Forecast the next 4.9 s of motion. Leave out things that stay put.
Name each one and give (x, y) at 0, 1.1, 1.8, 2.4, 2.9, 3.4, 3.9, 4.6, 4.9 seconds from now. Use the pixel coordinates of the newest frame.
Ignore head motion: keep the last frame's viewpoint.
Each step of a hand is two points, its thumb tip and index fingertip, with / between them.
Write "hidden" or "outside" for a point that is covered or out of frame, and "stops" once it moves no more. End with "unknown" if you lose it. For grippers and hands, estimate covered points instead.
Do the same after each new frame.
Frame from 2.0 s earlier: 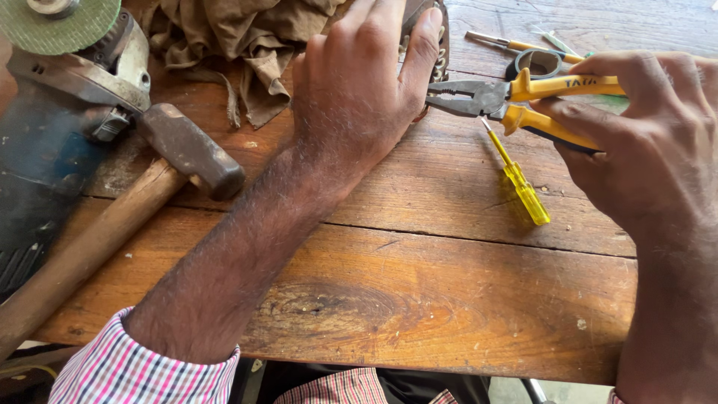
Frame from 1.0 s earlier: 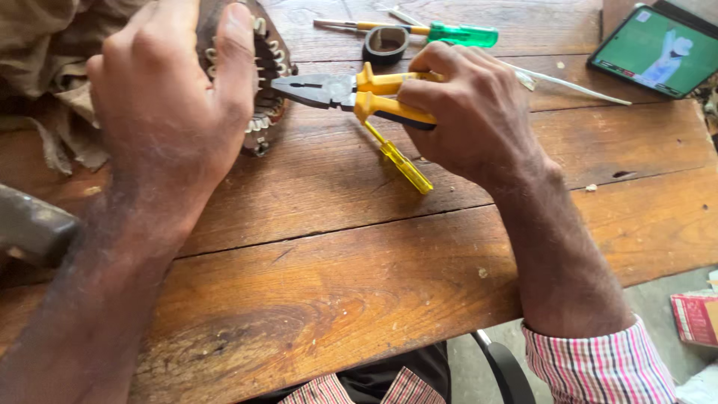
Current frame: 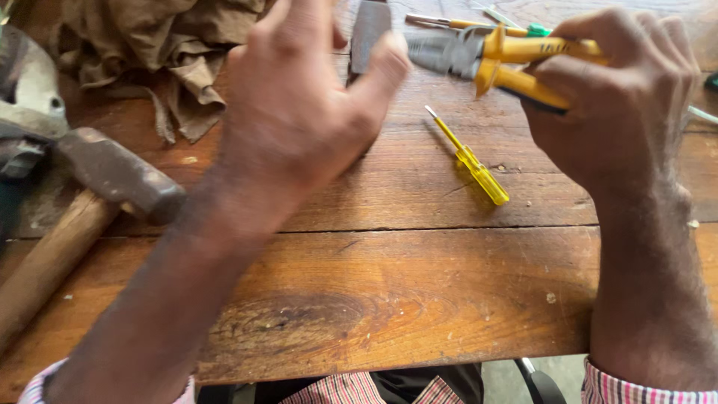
brown metal motor stator: (366, 62) (381, 56) (377, 55) (378, 56) (371, 60) (352, 63) (366, 51) (339, 51) (338, 52)
yellow-handled pliers: (491, 61) (475, 80) stops
small yellow tester screwdriver: (468, 158) (458, 140) (415, 151) (409, 158) (393, 150) (357, 131) (384, 138) (377, 136) (402, 130)
left hand: (391, 37)/(353, 15) (408, 41)/(345, 57) (396, 27)/(347, 48) (398, 34)/(359, 38) (373, 39)/(348, 42) (359, 24)/(330, 37) (379, 16)/(339, 49) outside/(318, 7) outside/(318, 7)
right hand: (534, 90)/(543, 85) (471, 155)/(471, 132) (398, 150)/(386, 130) (391, 162)/(382, 135) (381, 167)/(374, 140) (360, 162)/(356, 133) (364, 144)/(358, 129) (377, 141)/(374, 107) (390, 126)/(384, 101)

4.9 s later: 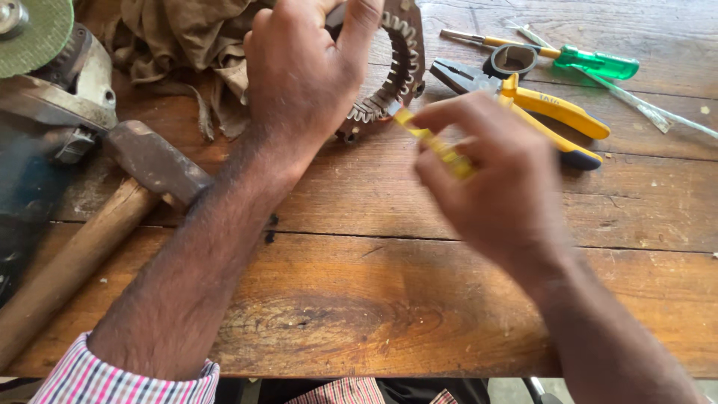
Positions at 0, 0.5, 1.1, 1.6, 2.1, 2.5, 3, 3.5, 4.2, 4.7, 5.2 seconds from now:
brown metal motor stator: (372, 62) (407, 66) (375, 65) (392, 66) (398, 69) (403, 69) (402, 69) (402, 70) (403, 69) (403, 70) (417, 63)
yellow-handled pliers: (507, 92) (507, 92) (529, 77) (538, 64) (526, 69) (520, 72) (517, 74) (518, 73) (513, 76) (513, 77) (552, 68)
small yellow tester screwdriver: (432, 141) (462, 156) stops
left hand: outside/(355, 17) (437, 40)/(388, 53) (380, 55)/(353, 27) (370, 119)/(374, 27) (369, 129)/(395, 25) (367, 121)/(399, 21) (362, 108)/(397, 22) (357, 101)/(395, 24) (359, 128)/(397, 22) (362, 126)/(400, 21) (336, 110)/(410, 25)
right hand: (419, 137)/(415, 112) (488, 127)/(518, 93) (520, 119)/(550, 106) (521, 106)/(548, 119) (507, 109)/(536, 116) (499, 110)/(536, 122) (497, 113)/(534, 123) (498, 112)/(539, 125) (497, 114)/(537, 129) (498, 117)/(539, 130) (579, 119)/(588, 108)

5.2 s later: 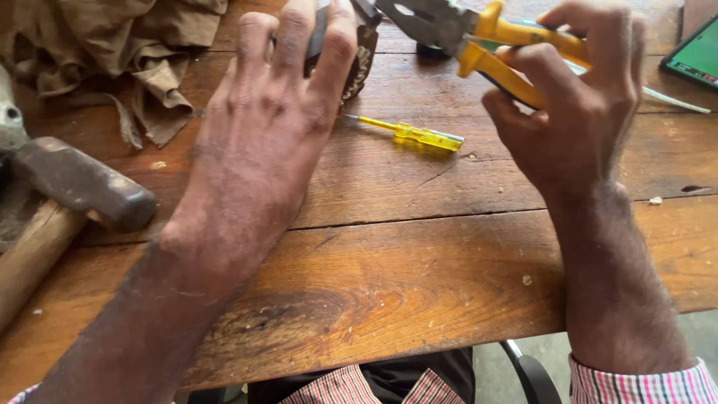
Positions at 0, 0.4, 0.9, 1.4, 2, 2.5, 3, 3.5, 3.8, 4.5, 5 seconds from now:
brown metal motor stator: (350, 47) (345, 43) (331, 38) (311, 50) (326, 43) (327, 43) (327, 42) (326, 39) (324, 43) (330, 57) (326, 54)
yellow-handled pliers: (480, 38) (421, 93) (407, 107) (396, 117) (404, 121) (406, 129) (409, 122) (408, 132) (435, 108) (461, 81) (461, 81)
small yellow tester screwdriver: (404, 131) (404, 131) (404, 131) (404, 131) (404, 131) (404, 131) (404, 131) (404, 131) (404, 131) (404, 145) (430, 106)
left hand: (277, 105)/(335, 9) (284, 119)/outside (289, 111)/outside (296, 122)/outside (292, 114)/outside (294, 114)/outside (294, 112)/outside (291, 111)/outside (307, 114)/outside (290, 112)/(322, 5) (311, 84)/outside
right hand: (518, 87)/(523, 76) (442, 125)/(461, 110) (433, 148)/(440, 119) (421, 169)/(425, 135) (422, 172)/(436, 140) (415, 173)/(436, 141) (425, 173)/(442, 142) (420, 179)/(441, 147) (441, 151)/(456, 126) (386, 162)/(395, 145) (409, 118)/(424, 101)

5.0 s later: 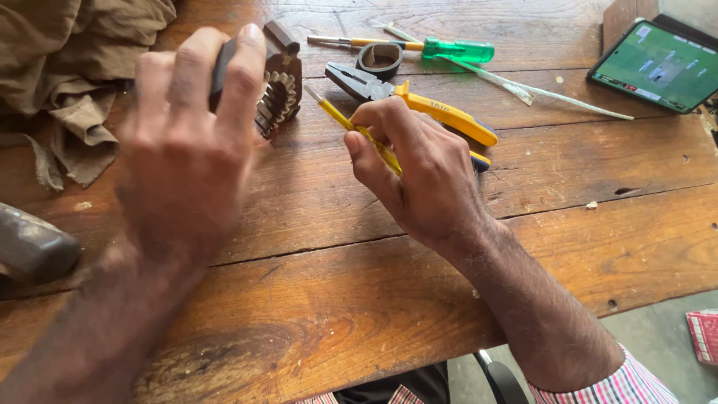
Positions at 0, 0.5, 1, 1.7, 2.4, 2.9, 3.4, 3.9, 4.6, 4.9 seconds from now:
brown metal motor stator: (265, 81) (276, 81) (277, 74) (279, 71) (282, 68) (285, 68) (283, 64) (229, 59) (258, 69) (238, 81)
small yellow tester screwdriver: (361, 132) (336, 162) (308, 169) (295, 164) (270, 160) (290, 168) (316, 163) (227, 106) (361, 110) (363, 120)
left hand: (254, 110)/(248, 25) (247, 149)/(264, 39) (241, 125)/(267, 32) (242, 130)/(260, 42) (241, 120)/(262, 35) (246, 118)/(261, 34) (254, 109)/(254, 19) (267, 121)/(197, 2) (257, 123)/(237, 105) (239, 112)/(196, 107)
right hand: (352, 140)/(366, 122) (329, 168)/(340, 144) (308, 176)/(304, 147) (300, 167)/(298, 148) (299, 177)/(297, 155) (292, 166)/(295, 148) (294, 146)/(287, 132) (264, 133)/(258, 101) (366, 108)/(371, 105) (362, 103)/(358, 99)

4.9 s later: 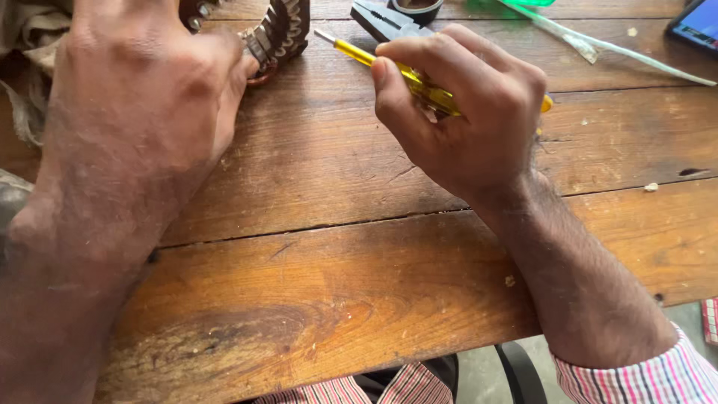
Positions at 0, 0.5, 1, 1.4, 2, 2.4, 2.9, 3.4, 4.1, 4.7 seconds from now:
brown metal motor stator: (247, 25) (239, 20) (220, 6) (220, 6) (220, 6) (220, 6) (220, 6) (220, 6) (224, 5) (265, 23)
small yellow tester screwdriver: (402, 76) (392, 81) (427, 9) (386, 92) outside outside outside outside (397, 96) (384, 115)
left hand: (248, 63)/(199, 54) (235, 57)/(203, 55) (376, 81)/(343, 72) (322, 68)/(319, 60) (274, 46)/(253, 28) (384, 162)/(374, 125) (406, 209)/(399, 176) outside (250, 19)/(236, 2) (324, 40)/(276, 43)
right hand: (394, 56)/(390, 50) (376, 66)/(379, 59) (429, 30)/(436, 19) (329, 111)/(340, 83) outside/(477, 5) outside outside outside (381, 95)/(372, 63) (364, 122)/(347, 88)

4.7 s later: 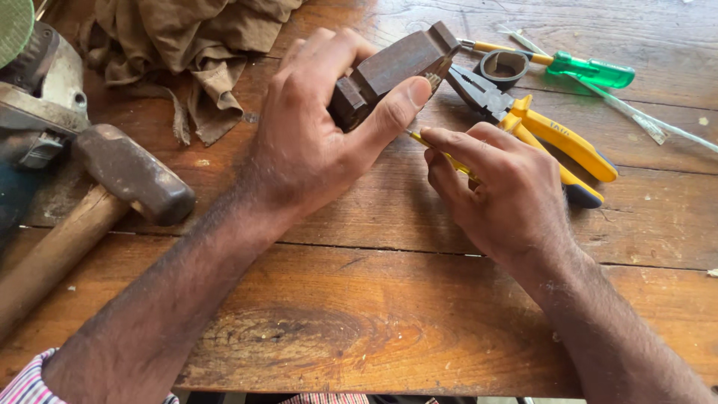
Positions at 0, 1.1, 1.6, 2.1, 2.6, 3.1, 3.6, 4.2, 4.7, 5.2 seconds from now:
brown metal motor stator: (393, 79) (394, 79) (396, 89) (383, 100) (369, 81) (370, 77) (358, 85) (358, 84) (355, 85) (369, 88)
small yellow tester screwdriver: (451, 159) (454, 154) (436, 155) (466, 130) (489, 117) (458, 140) (431, 147) (419, 143) (396, 128) (437, 152)
left hand: (426, 94)/(376, 88) (422, 103)/(378, 113) (402, 90)/(388, 48) (356, 79)/(320, 38) (376, 89)/(328, 61) (396, 114)/(370, 98) (366, 138)/(362, 100) (362, 128)/(356, 100) (360, 128)/(357, 98) (376, 159)/(370, 72)
right hand: (431, 163)/(422, 132) (429, 154)/(434, 134) (418, 158)/(426, 147) (449, 123)/(458, 117) (469, 105)/(507, 66) (434, 127)/(460, 131) (413, 146)/(424, 138) (410, 156)/(409, 127) (408, 160)/(397, 129) (424, 154)/(422, 133)

